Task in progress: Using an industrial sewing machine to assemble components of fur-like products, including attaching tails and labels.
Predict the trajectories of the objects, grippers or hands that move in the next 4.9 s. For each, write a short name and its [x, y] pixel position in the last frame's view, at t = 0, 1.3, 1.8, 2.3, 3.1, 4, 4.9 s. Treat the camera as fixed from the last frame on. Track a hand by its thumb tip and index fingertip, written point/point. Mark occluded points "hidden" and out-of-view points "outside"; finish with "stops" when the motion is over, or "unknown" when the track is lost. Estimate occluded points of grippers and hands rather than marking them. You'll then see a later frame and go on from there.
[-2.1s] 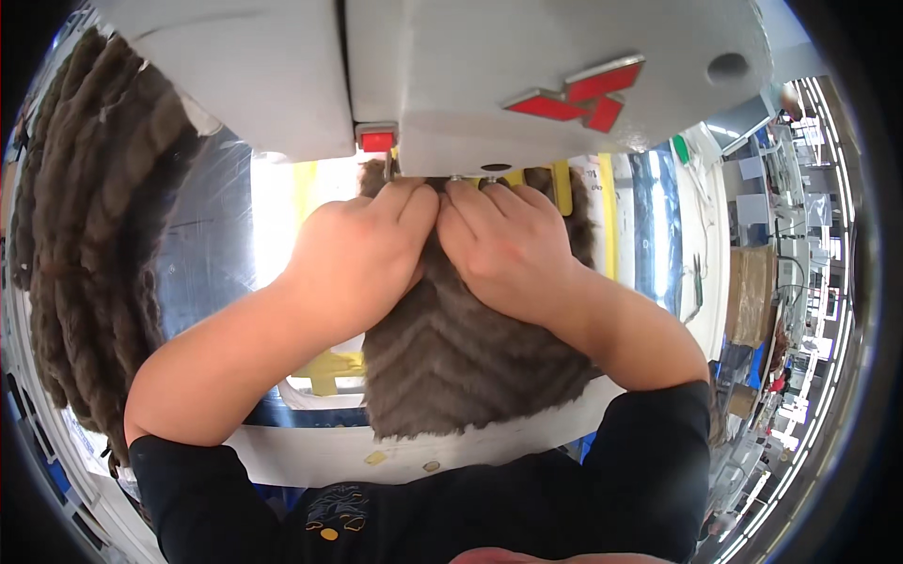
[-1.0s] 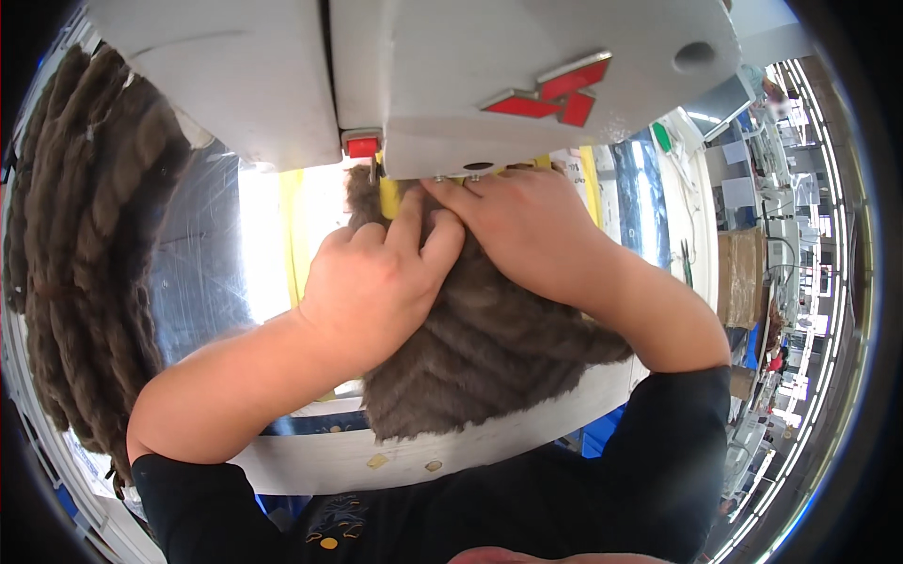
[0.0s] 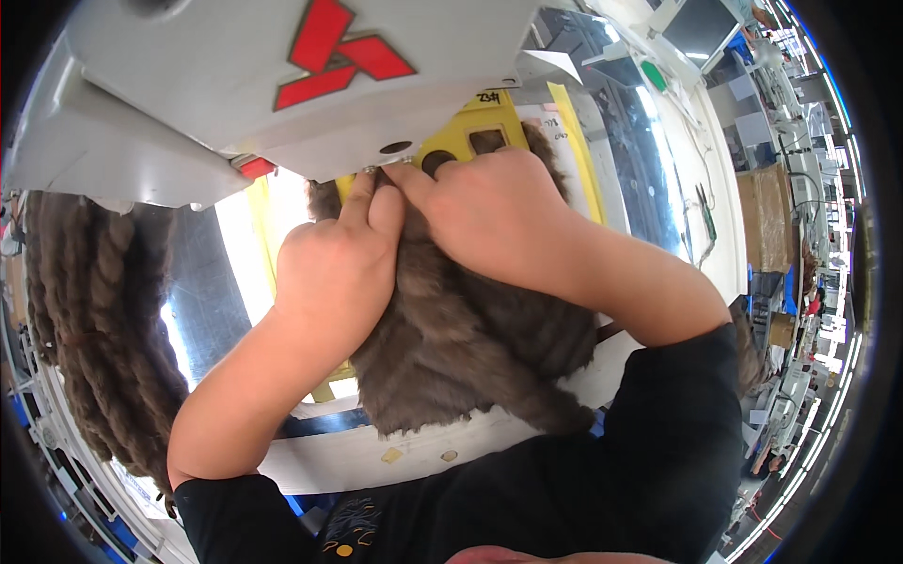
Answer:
brown fur panel with silver logo: [473, 289] [456, 286] [472, 285] [478, 282] [472, 271] [467, 249] [458, 266]
twisted brown fur strip: [459, 321] [452, 317] [450, 316] [470, 316] [471, 307] [468, 292] [418, 323]
left hand: [369, 232]/[372, 205] [369, 242]/[376, 207] [369, 237]/[381, 206] [390, 282]/[425, 220] [397, 275]/[414, 219] [376, 239]/[394, 181] [312, 251]/[335, 166]
right hand: [451, 210]/[427, 170] [430, 210]/[425, 200] [439, 206]/[437, 200] [443, 194]/[437, 190] [460, 167]/[431, 164] [450, 123]/[432, 118] [430, 190]/[384, 182]

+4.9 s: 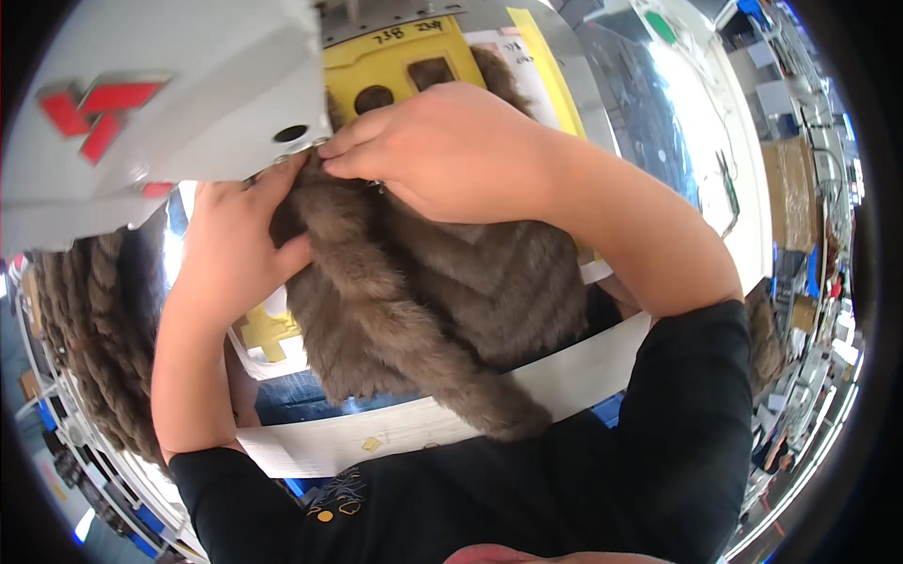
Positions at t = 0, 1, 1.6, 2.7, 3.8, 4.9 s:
brown fur panel with silver logo: [430, 247] [433, 266] [452, 268] [419, 276] [340, 317] [333, 298]
twisted brown fur strip: [388, 310] [390, 328] [400, 332] [290, 390] [243, 487] [349, 368]
left hand: [278, 240]/[294, 151] [297, 259]/[312, 164] [308, 268]/[333, 172] [320, 431]/[301, 412] [273, 522]/[243, 531] [484, 475]/[467, 415]
right hand: [391, 166]/[341, 162] [395, 195]/[371, 195] [413, 202]/[410, 202] [382, 206]/[343, 197] [371, 267]/[342, 249] [464, 443]/[477, 402]

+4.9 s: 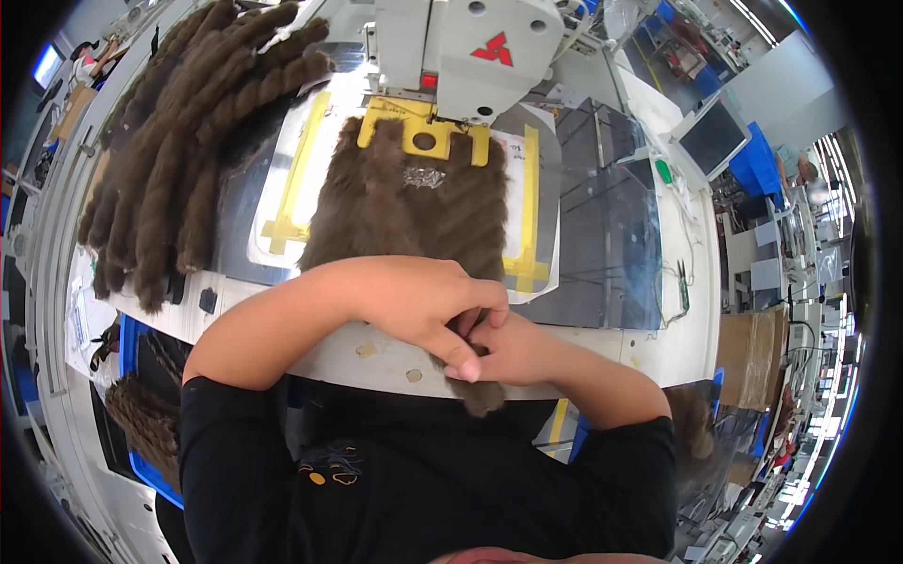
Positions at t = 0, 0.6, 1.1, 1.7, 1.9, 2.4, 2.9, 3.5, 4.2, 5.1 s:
twisted brown fur strip: [402, 261] [443, 213] [440, 221] [425, 232] [424, 242] [433, 228] [441, 223] stops
left hand: [475, 367]/[473, 324] [465, 243]/[464, 225] [480, 271]/[476, 249] [494, 230]/[477, 213] [467, 198]/[489, 186] [427, 183]/[455, 162] [438, 175]/[443, 167] [441, 177]/[447, 167] [439, 179]/[452, 162] [430, 180]/[444, 166]
right hand: [446, 373]/[460, 357] [521, 246]/[535, 213] [494, 280]/[507, 240] [508, 194]/[504, 188] [492, 174]/[492, 170] [465, 152]/[464, 136] [474, 140]/[474, 125] [474, 141]/[474, 128] [496, 177]/[478, 168] [491, 169]/[480, 170]

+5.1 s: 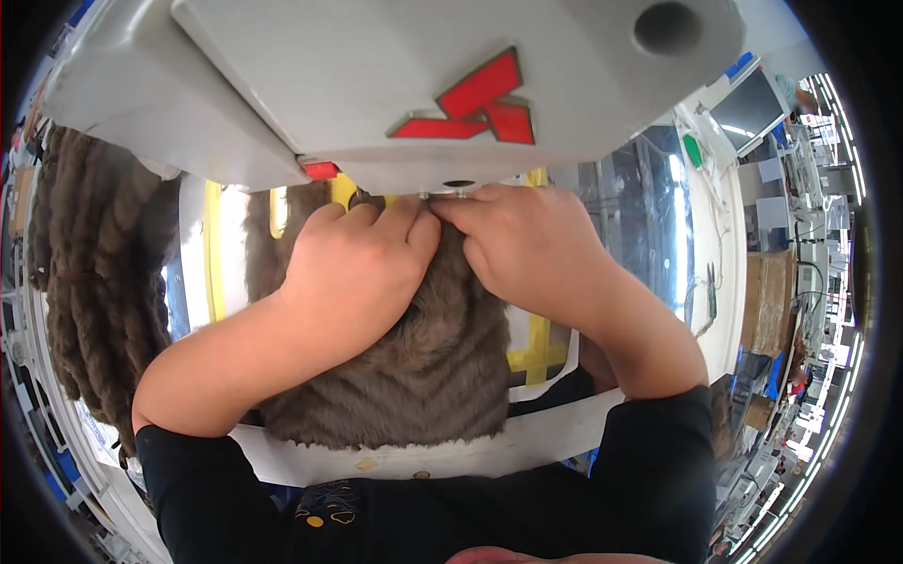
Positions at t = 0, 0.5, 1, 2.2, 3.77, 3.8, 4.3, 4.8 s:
brown fur panel with silver logo: [388, 321] [405, 324] [393, 324] [353, 313] [391, 320] [391, 319] [397, 320] [404, 335]
twisted brown fur strip: [420, 327] [422, 333] [425, 334] [413, 311] [394, 313] [394, 312] [392, 328] [401, 352]
left hand: [390, 256]/[406, 226] [394, 255]/[407, 227] [388, 292]/[430, 240] [403, 279]/[425, 231] [363, 238]/[395, 202] [363, 237]/[396, 201] [356, 272]/[399, 221] [357, 316]/[413, 248]
right hand: [478, 226]/[462, 223] [483, 226]/[477, 232] [482, 224]/[466, 221] [501, 196]/[485, 190] [468, 232]/[435, 215] [466, 231]/[434, 214] [463, 243]/[437, 233] [467, 259]/[462, 261]

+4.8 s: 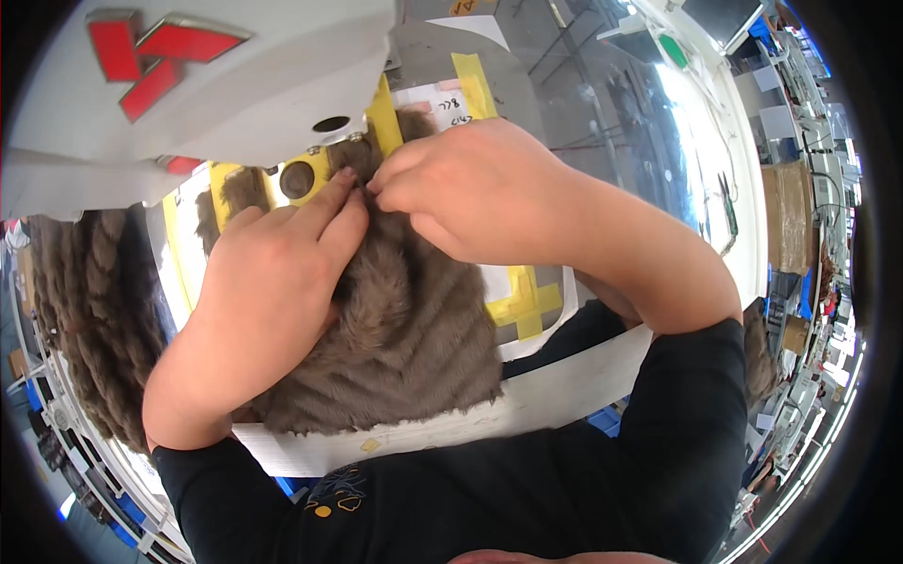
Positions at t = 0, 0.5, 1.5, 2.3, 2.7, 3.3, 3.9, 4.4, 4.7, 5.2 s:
brown fur panel with silver logo: [367, 303] [364, 293] [417, 272] [452, 319] [503, 402] [788, 351] [718, 362] [719, 372] [717, 371] [763, 397]
twisted brown fur strip: [370, 321] [366, 323] [435, 339] [478, 376] [493, 420] [762, 346] [699, 362] [700, 372] [698, 372] hidden
left hand: [320, 293]/[355, 208] [320, 289]/[352, 207] [388, 342]/[400, 309] [426, 384]/[419, 363] [428, 419]/[448, 400] [435, 374]/[434, 305] [427, 351]/[420, 284] [419, 340]/[418, 276] [415, 335]/[423, 280] [439, 344]/[449, 303]
right hand: [422, 206]/[421, 210] [425, 211]/[416, 212] [514, 325]/[500, 304] [571, 180]/[568, 133] [550, 265]/[541, 236] [828, 368]/[830, 352] [750, 366]/[750, 357] [727, 343]/[751, 341] [704, 348]/[747, 339] [692, 275]/[714, 229]

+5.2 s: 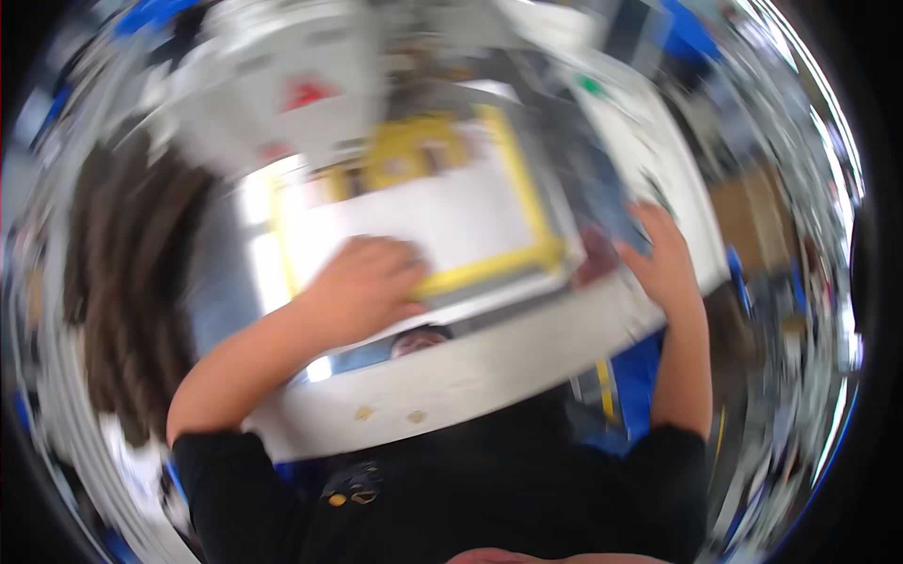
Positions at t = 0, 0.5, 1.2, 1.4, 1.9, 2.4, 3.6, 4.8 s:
left hand: [416, 313]/[420, 276] [117, 399]/[111, 396] [201, 538]/[205, 541] [219, 550]/[211, 548] [201, 535]/[215, 546] [224, 546]/[231, 546] [224, 537]/[221, 538] [231, 557]/[225, 557]
right hand: [623, 247]/[634, 207] [524, 246]/[511, 226] [528, 239]/[512, 221] unknown

